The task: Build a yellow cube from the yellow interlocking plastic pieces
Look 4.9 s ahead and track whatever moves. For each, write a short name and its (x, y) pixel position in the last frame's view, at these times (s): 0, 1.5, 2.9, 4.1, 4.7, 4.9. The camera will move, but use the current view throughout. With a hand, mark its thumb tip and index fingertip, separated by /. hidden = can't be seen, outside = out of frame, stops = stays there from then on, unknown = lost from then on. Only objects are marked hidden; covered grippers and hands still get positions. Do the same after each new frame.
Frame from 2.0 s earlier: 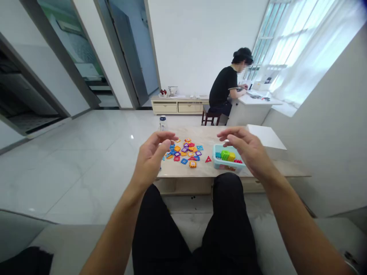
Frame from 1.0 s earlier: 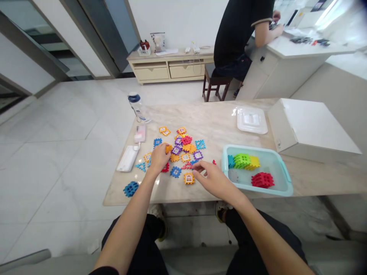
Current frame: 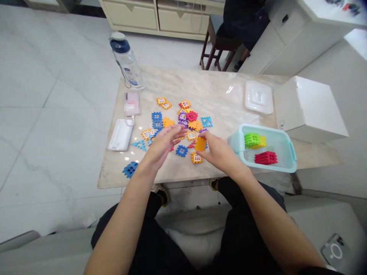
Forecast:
plain yellow square piece: (178, 136) (178, 136) (186, 140) (196, 158) stops
left hand: (183, 128)/(185, 129) (174, 141)/(174, 137) (183, 143)/(180, 141) (180, 140)/(181, 141) (172, 136)/(173, 136) (173, 136)/(174, 137)
right hand: (198, 151)/(196, 138) (192, 156)/(192, 148) (195, 154)/(194, 151) (197, 159)/(197, 145) (193, 139)/(201, 136) (191, 139)/(197, 137)

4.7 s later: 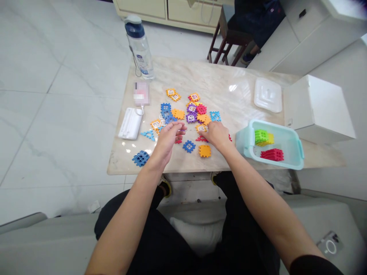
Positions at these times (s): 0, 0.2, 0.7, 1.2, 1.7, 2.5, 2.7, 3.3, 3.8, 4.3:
yellow piece with white window: (201, 128) (200, 128) (193, 133) (206, 123) (203, 127) (203, 141) (204, 139) (206, 149) (204, 151) hidden
left hand: (184, 125)/(184, 126) (185, 125)/(185, 126) (183, 123)/(181, 126) (210, 125)/(206, 133) (206, 125)/(197, 126) (208, 135)/(199, 137) (204, 133)/(199, 135) (186, 122)/(186, 123) stops
right hand: (200, 131)/(209, 129) (198, 131)/(205, 130) (197, 133)/(198, 131) (211, 121)/(210, 121) (207, 129)/(206, 130) (204, 144)/(199, 137) (206, 143)/(201, 136) (208, 154)/(206, 146) (203, 159)/(202, 142) (206, 151)/(201, 146)

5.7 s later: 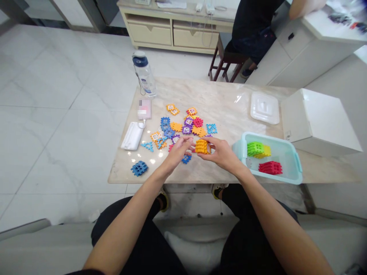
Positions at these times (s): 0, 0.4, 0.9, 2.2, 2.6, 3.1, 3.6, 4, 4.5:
stack of yellow interlocking pieces: (202, 147) (200, 148) (201, 147) (200, 153) (198, 152) (198, 153) (196, 152) (195, 155) (196, 156)
left hand: (195, 139)/(194, 141) (200, 144)/(205, 148) (196, 140)/(201, 146) (203, 148)/(204, 155) (205, 154)/(203, 155) (208, 159)/(204, 157) (204, 156)/(205, 154) (203, 158)/(204, 156) unknown
right hand: (198, 153)/(197, 141) (196, 155)/(193, 141) (199, 154)/(195, 139) (191, 162)/(189, 140) (192, 159)/(188, 142) (194, 157)/(189, 145) (193, 159)/(188, 143) (192, 159)/(186, 147) (190, 163)/(185, 148)

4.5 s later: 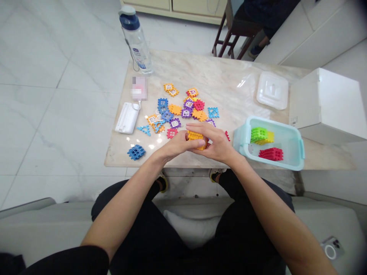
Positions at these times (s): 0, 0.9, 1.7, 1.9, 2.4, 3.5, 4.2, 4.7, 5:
stack of yellow interlocking pieces: (196, 140) (196, 142) (195, 138) (194, 139) (197, 138) (192, 136) (193, 132) (199, 140) (198, 139)
right hand: (188, 148)/(184, 131) (186, 147)/(183, 134) (189, 146)/(187, 127) (190, 144)/(187, 130) (192, 144)/(189, 129) (193, 139)/(189, 125) (191, 137)/(191, 124) (190, 146)/(189, 126) (190, 145)/(189, 127)

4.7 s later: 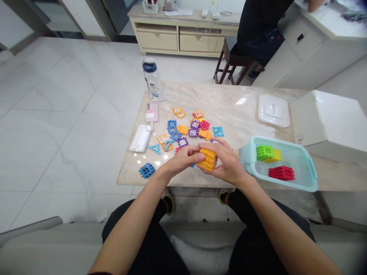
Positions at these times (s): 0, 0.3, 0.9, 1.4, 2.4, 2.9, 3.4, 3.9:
stack of yellow interlocking pieces: (207, 159) (207, 159) (205, 155) (205, 155) (202, 152) (205, 152) (210, 150) (209, 153)
left hand: (207, 159)/(211, 158) (208, 158)/(211, 156) (213, 159)/(212, 159) (213, 157)/(212, 158) (210, 155)/(205, 153) (210, 152)/(207, 152) (214, 154)/(210, 149) (217, 157)/(210, 153)
right hand: (199, 164)/(199, 147) (199, 164)/(197, 147) (199, 160)/(197, 144) (199, 159)/(198, 146) (205, 156)/(202, 150) (206, 158)/(206, 148) (210, 154)/(209, 149) (208, 157)/(209, 155)

